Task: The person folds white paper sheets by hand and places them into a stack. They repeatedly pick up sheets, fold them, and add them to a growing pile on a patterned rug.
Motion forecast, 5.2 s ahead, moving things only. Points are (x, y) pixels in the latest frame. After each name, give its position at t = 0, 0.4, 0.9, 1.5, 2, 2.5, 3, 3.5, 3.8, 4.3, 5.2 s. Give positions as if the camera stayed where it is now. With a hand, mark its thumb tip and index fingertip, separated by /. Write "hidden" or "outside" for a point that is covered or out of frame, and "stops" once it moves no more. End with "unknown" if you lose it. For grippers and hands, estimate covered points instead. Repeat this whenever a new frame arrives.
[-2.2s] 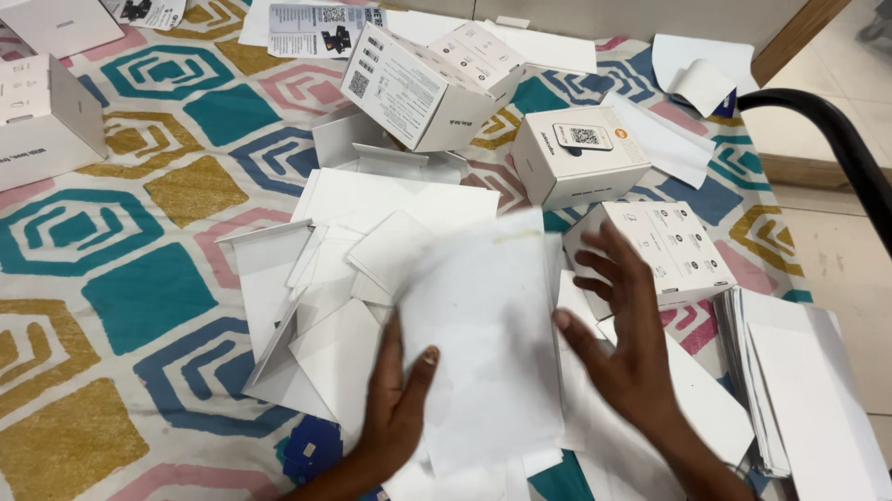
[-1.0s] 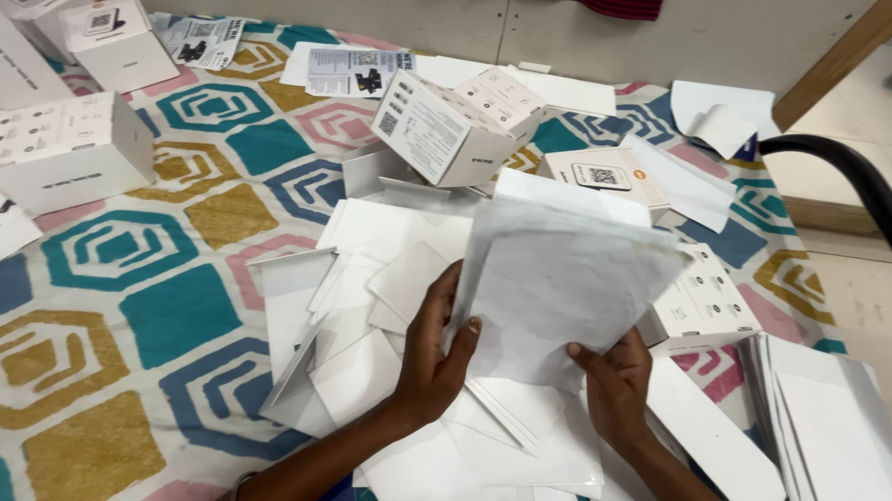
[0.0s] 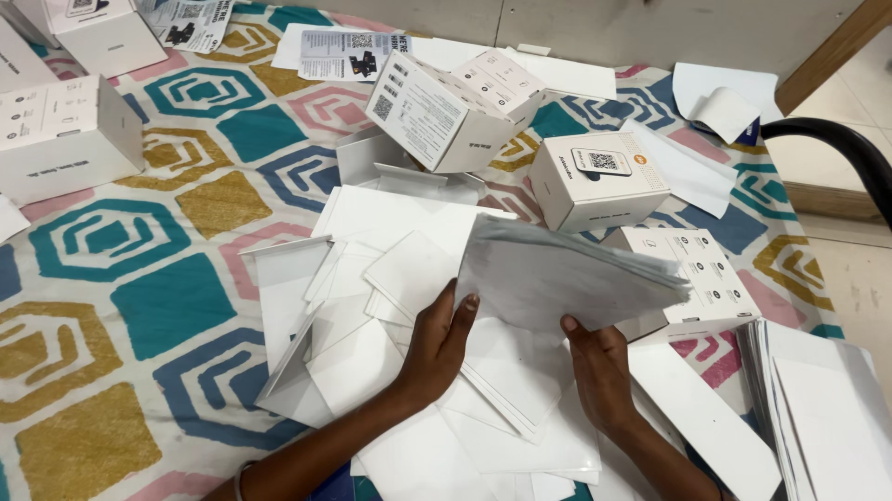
bundle of thin white sheets: (564, 276) (573, 276) (577, 259) (797, 455) (784, 472) outside outside outside outside outside outside
long white card strip: (833, 431) (833, 431) (833, 431) (833, 431) (876, 459) (846, 499) outside stops
left hand: (477, 299)/(482, 287) (481, 309)/(474, 286) (503, 307)/(503, 275) (627, 436)/(626, 438) (630, 460)/(618, 456) (692, 425)/(670, 425) (810, 397)/(802, 389) (813, 399)/(796, 382) (800, 407)/(785, 390) (839, 390)/(771, 362) (843, 384)/(761, 359)
right hand: (574, 328)/(572, 345) (570, 317)/(558, 327) (594, 302)/(578, 306) (738, 481)/(716, 483) outside outside outside outside outside (883, 404)/outside (871, 388)/outside

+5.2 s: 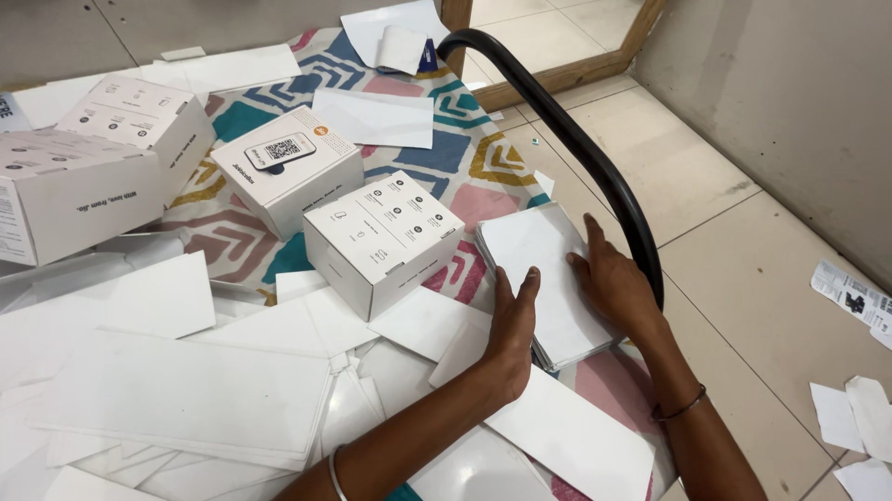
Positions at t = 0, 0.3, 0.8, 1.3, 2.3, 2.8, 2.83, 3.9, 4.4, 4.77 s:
bundle of thin white sheets: (552, 281) (503, 246) stops
long white card strip: (557, 427) (557, 427) (594, 345) (576, 287) (587, 309) (568, 281) (567, 280) (554, 274) stops
left hand: (536, 274)/(499, 275) (520, 298)/(485, 266) (515, 357)/(508, 287) (557, 383)/(548, 350) (543, 323)/(521, 299) (545, 341)/(526, 315) (545, 341)/(526, 316) (542, 351)/(519, 315) (540, 350)/(519, 325) (540, 348)/(521, 324)
right hand: (572, 257)/(594, 216) (579, 430)/(597, 364) (618, 431)/(635, 375) (599, 362)/(604, 325) (613, 408)/(643, 349) (592, 378)/(617, 341) (589, 375)/(615, 339) (570, 361)/(575, 325) (568, 346)/(590, 326) (573, 347)/(592, 326)

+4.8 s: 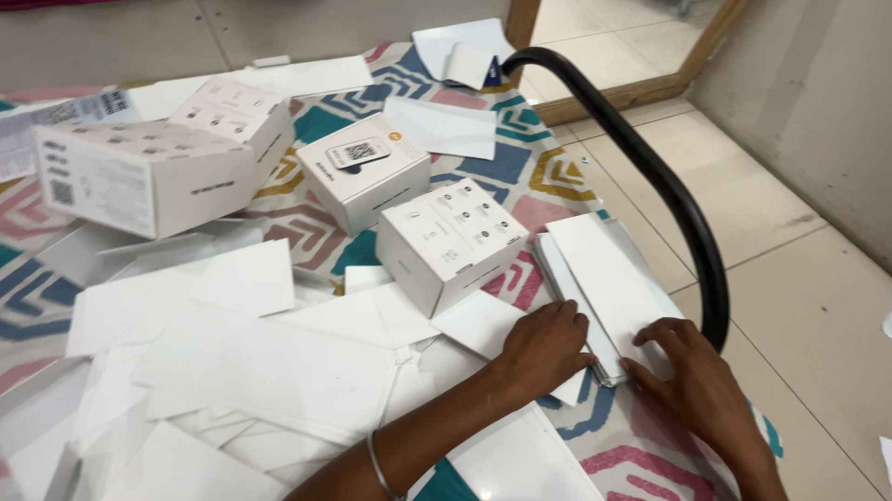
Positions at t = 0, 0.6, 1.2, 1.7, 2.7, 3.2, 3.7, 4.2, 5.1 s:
long white card strip: (615, 288) (608, 318) stops
bunch of long white strips: (272, 373) (265, 374) (276, 376) (325, 415) (326, 371) (323, 366) (282, 351) (319, 388) (283, 373)
short white card: (485, 328) (479, 345) (517, 345) stops
left hand: (593, 363)/(573, 337) (388, 441)/(372, 384) (403, 480)/(402, 407) (254, 447)/(226, 360) (261, 425)/(236, 340) (236, 400)/(186, 309) (234, 449)/(144, 250) outside/(266, 289) (225, 418)/(155, 281)
right hand: (626, 364)/(647, 345) (463, 372)/(458, 325) (374, 384)/(355, 316) (350, 450)/(341, 356) (400, 434)/(354, 348) (411, 420)/(359, 324) (380, 475)/(332, 342) outside/(334, 351) outside/(330, 352)

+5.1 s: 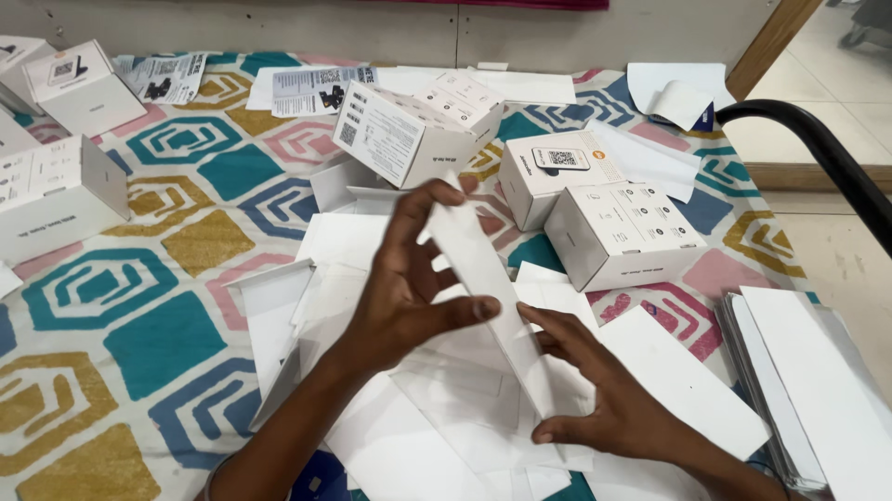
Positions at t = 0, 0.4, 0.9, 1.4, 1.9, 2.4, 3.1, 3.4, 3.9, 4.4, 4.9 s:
bunch of long white strips: (495, 306) (478, 281) (472, 274) (476, 273) (471, 274) (479, 271) (814, 356) (811, 363) (801, 356) (793, 354) (785, 346)
left hand: (493, 312)/(461, 200) (475, 294)/(433, 183) (461, 271)/(418, 168) (456, 257)/(415, 162) (450, 251)/(409, 163) (447, 241)/(401, 165) (641, 343)/(642, 274) (730, 289)/(738, 245) (711, 298)/(723, 242) (708, 299)/(723, 250) (710, 294)/(722, 250)
right hand: (528, 440)/(522, 306) (532, 423)/(526, 300) (529, 415)/(524, 306) (535, 417)/(520, 311) (540, 414)/(526, 309) (547, 408)/(530, 308) (807, 470)/(868, 409) (813, 451)/(885, 428) (797, 429)/(864, 406) (789, 421)/(840, 395) (788, 413)/(834, 393)

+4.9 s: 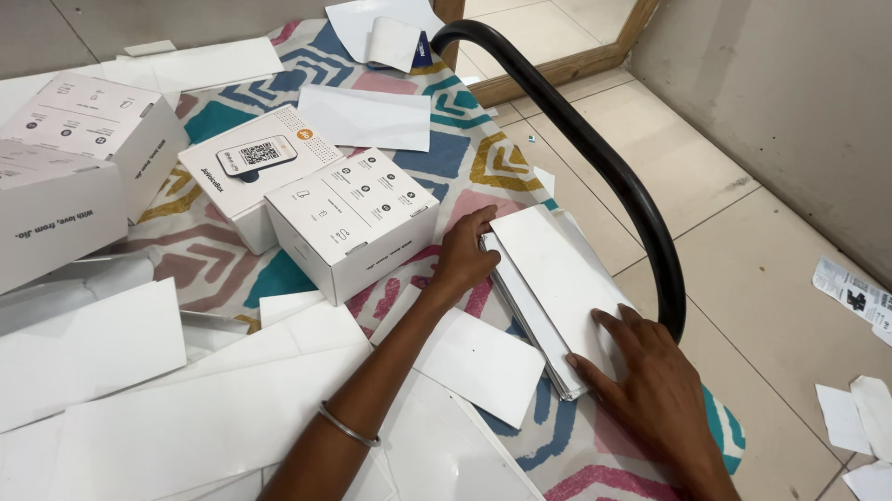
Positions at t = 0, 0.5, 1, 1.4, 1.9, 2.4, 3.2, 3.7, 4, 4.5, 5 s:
bunch of long white strips: (560, 288) (560, 291) (565, 299) (562, 298) (561, 301) (555, 296) (554, 292) (552, 285) (551, 282) (579, 299) (579, 299)
short white card: (471, 362) (471, 362) (471, 362) (471, 362) (471, 362) (471, 362) (471, 362) (471, 362) (471, 362) (474, 370) (446, 360)
left hand: (494, 255)/(493, 207) (492, 257)/(498, 212) (496, 254)/(493, 205) (493, 258)/(490, 207) (493, 249)/(493, 212) (489, 246)/(493, 215) (491, 242)/(495, 218) (492, 240)/(496, 218) (494, 239)/(493, 219) (486, 291)/(490, 273) outside
right hand: (574, 358)/(603, 319) (574, 361)/(609, 319) (578, 305)/(615, 255) (570, 308)/(603, 262) (576, 326)/(617, 270) (556, 354)/(605, 287) (562, 349)/(589, 299) (562, 339)/(588, 288) (562, 337)/(589, 288) (490, 401)/(497, 320) (482, 477)/(478, 420)

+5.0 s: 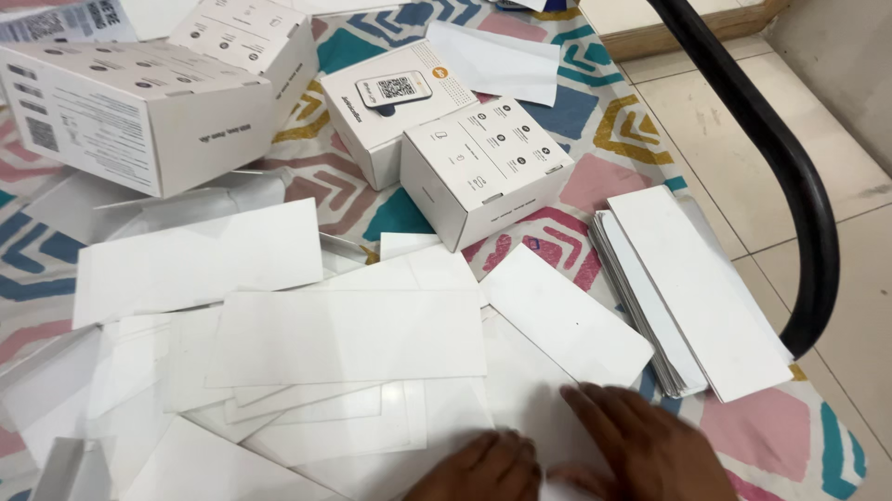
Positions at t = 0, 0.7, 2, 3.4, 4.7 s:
bunch of glossy white strips: (537, 411) (551, 432) (595, 460) (483, 314) (476, 327)
left hand: (527, 492)/(531, 466) outside outside/(565, 446) (449, 360)/(427, 167) (395, 298)/(440, 238)
right hand: (569, 445)/(568, 390) (612, 496)/(607, 460) outside/(628, 459) (535, 443)/(503, 303) (522, 408)/(518, 336)

